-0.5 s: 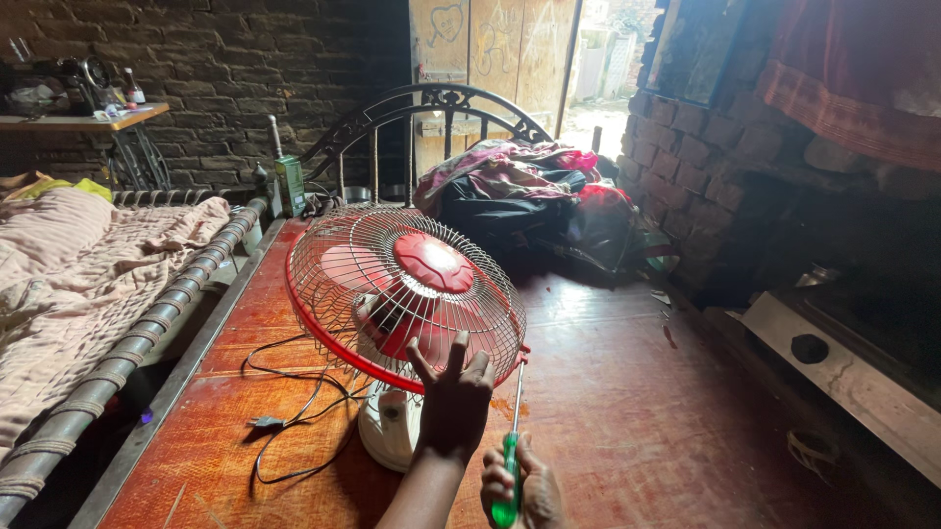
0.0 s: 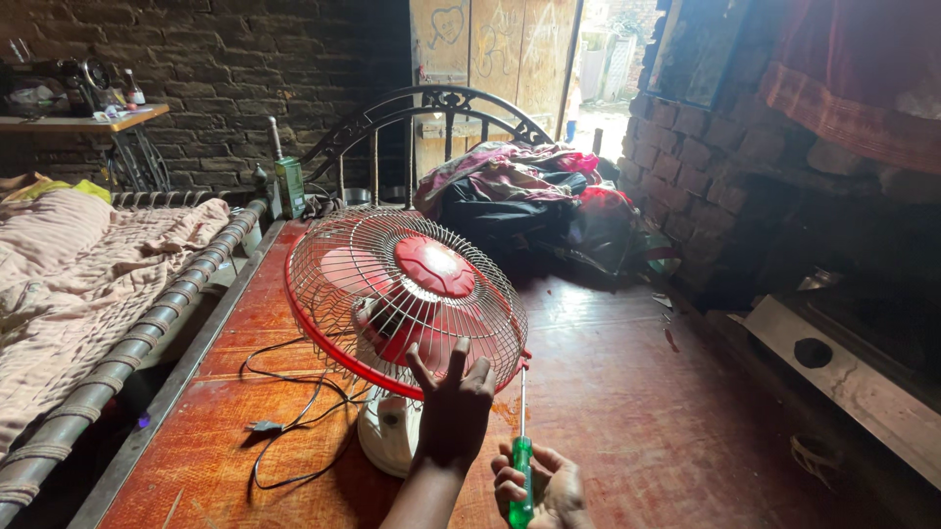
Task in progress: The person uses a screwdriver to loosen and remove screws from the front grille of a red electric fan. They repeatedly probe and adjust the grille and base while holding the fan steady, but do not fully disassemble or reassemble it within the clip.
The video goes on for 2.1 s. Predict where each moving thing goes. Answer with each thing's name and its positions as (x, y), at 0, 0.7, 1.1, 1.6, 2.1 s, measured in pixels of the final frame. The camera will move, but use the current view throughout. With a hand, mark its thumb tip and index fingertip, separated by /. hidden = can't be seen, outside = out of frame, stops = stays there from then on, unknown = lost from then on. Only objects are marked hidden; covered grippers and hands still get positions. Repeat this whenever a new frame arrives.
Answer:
right hand: (532, 444)/(506, 446) (542, 450)/(515, 466) (514, 447)/(501, 472) (509, 449)/(500, 474) (516, 440)/(504, 456)

